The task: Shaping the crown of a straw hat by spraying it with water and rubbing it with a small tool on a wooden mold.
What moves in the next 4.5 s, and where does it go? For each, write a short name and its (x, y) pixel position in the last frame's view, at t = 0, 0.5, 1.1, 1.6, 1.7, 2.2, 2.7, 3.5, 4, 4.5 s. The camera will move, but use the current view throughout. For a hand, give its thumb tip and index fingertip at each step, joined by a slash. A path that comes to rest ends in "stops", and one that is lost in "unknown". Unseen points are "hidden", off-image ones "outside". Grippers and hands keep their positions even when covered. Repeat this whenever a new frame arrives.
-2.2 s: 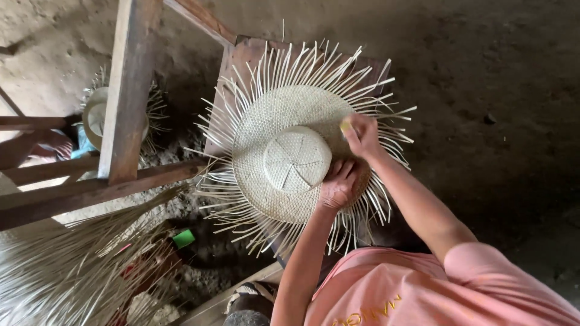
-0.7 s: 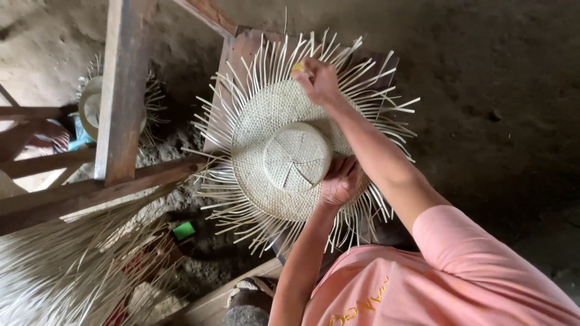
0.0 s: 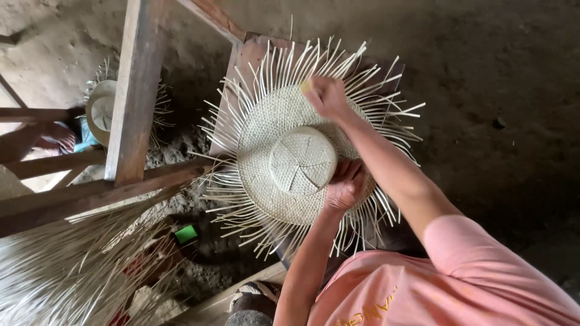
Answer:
small yellow rubbing tool: (306, 87) (287, 76) (287, 90) (273, 99) (292, 106) (282, 82) (292, 65) (325, 75) (355, 147) (342, 137)
left hand: (365, 174)/(364, 168) (366, 174)/(366, 169) (369, 175)/(368, 170) (368, 174)/(368, 168) (367, 176)/(369, 168) (367, 172)/(367, 167) (361, 169)/(369, 158) (363, 180)/(362, 181) (363, 193)/(364, 181) (365, 185)/(366, 175)
right hand: (306, 93)/(316, 99) (285, 82)/(297, 88) (285, 91)/(297, 98) (277, 101)/(285, 104) (291, 109)/(297, 110) (285, 84)/(295, 92) (296, 66)/(303, 79) (320, 79)/(331, 90) (350, 144)/(351, 150) (335, 131)/(345, 140)

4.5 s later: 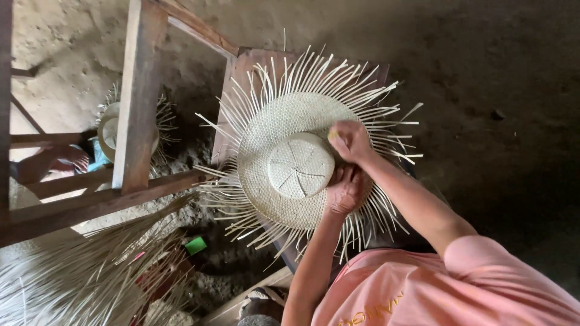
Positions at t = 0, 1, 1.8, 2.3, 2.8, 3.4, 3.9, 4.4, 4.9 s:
small yellow rubbing tool: (333, 135) (280, 103) (335, 129) (340, 114) (324, 90) (313, 100) (285, 77) (338, 147) (311, 101)
right hand: (325, 130)/(336, 138) (285, 102)/(293, 111) (331, 122)/(336, 131) (338, 112)/(339, 119) (323, 91)/(330, 103) (309, 100)/(320, 108) (283, 80)/(300, 86) (332, 141)/(335, 146) (306, 102)/(315, 109)

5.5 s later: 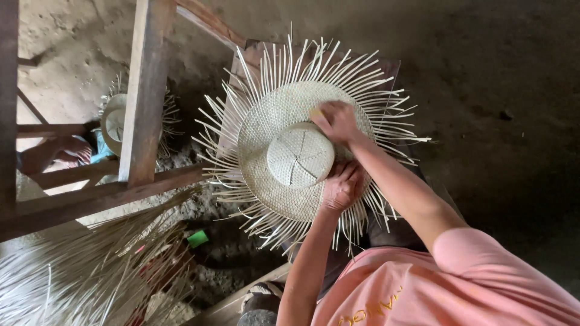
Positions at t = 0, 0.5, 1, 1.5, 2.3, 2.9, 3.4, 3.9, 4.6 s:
small yellow rubbing tool: (315, 113) (297, 95) (301, 69) (315, 68) (339, 98) (351, 109) (332, 80) (305, 67) (338, 98)
left hand: (362, 176)/(362, 170) (361, 174)/(362, 168) (363, 174)/(364, 166) (365, 171)/(363, 162) (367, 172)/(364, 160) (368, 170)/(364, 160) (370, 169)/(366, 157) (369, 167)/(366, 156) (363, 173)/(363, 164)
right hand: (307, 118)/(315, 117) (293, 101)/(304, 101) (300, 74)/(310, 83) (317, 70)/(323, 83) (336, 98)/(341, 109) (348, 105)/(351, 118) (328, 83)/(337, 95) (305, 71)/(317, 81) (337, 99)/(343, 106)

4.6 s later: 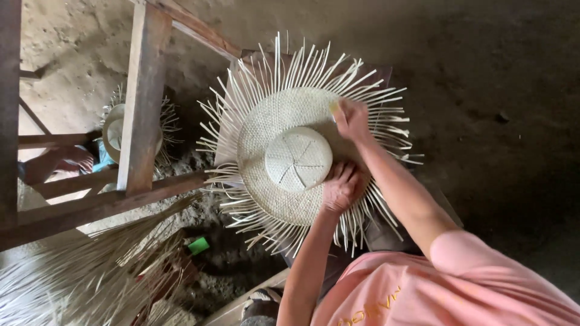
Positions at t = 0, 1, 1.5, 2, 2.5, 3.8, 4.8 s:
small yellow rubbing tool: (334, 107) (334, 144) (319, 126) (302, 102) (302, 77) (342, 121) (328, 73)
right hand: (333, 108)/(339, 115) (326, 137)/(332, 141) (310, 125)/(317, 126) (300, 105)/(309, 110) (298, 83)/(310, 86) (334, 117)/(341, 126) (327, 79)/(333, 90)

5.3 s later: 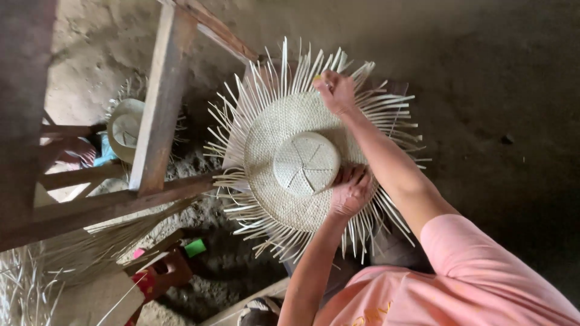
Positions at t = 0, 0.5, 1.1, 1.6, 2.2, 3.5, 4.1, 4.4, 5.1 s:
small yellow rubbing tool: (318, 80) (360, 136) (343, 98) (327, 85) (314, 92) (346, 137) (354, 135) (319, 69) (333, 80)
left hand: (371, 178)/(369, 171) (365, 197)/(365, 188) (369, 189)/(368, 178) (369, 187)/(368, 178) (367, 189)/(367, 179) (367, 187)/(367, 174) (371, 184)/(367, 171) (371, 182)/(367, 166) (366, 180)/(365, 167)
right hand: (316, 82)/(328, 91) (357, 131)/(364, 142) (337, 101)/(345, 108) (321, 89)/(332, 94) (308, 99)/(318, 101) (337, 130)/(342, 136) (343, 129)/(348, 135) (312, 77)/(323, 82) (330, 83)/(335, 77)

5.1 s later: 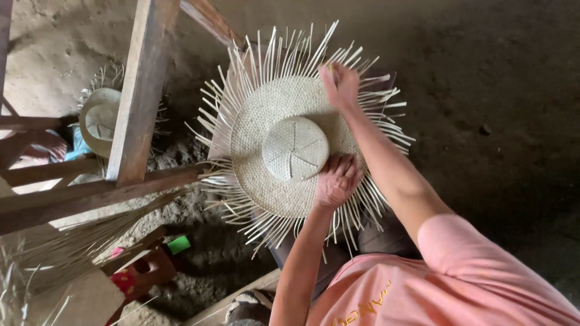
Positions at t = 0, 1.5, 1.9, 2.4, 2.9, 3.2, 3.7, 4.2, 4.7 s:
small yellow rubbing tool: (327, 68) (329, 86) (344, 69) (338, 94) (331, 130) (307, 97) (289, 82) (295, 80) (323, 95)
left hand: (360, 170)/(359, 157) (362, 170)/(358, 162) (355, 190)/(350, 185) (359, 179)/(358, 171) (358, 178)/(358, 169) (361, 178)/(360, 169) (360, 177)/(361, 169) stops
right hand: (324, 70)/(329, 65) (321, 92)/(330, 102) (335, 72)/(343, 84) (331, 96)/(335, 102) (321, 131)/(330, 131) (305, 103)/(313, 105) (290, 86)/(299, 92) (297, 85)/(303, 96) (322, 97)/(328, 106)

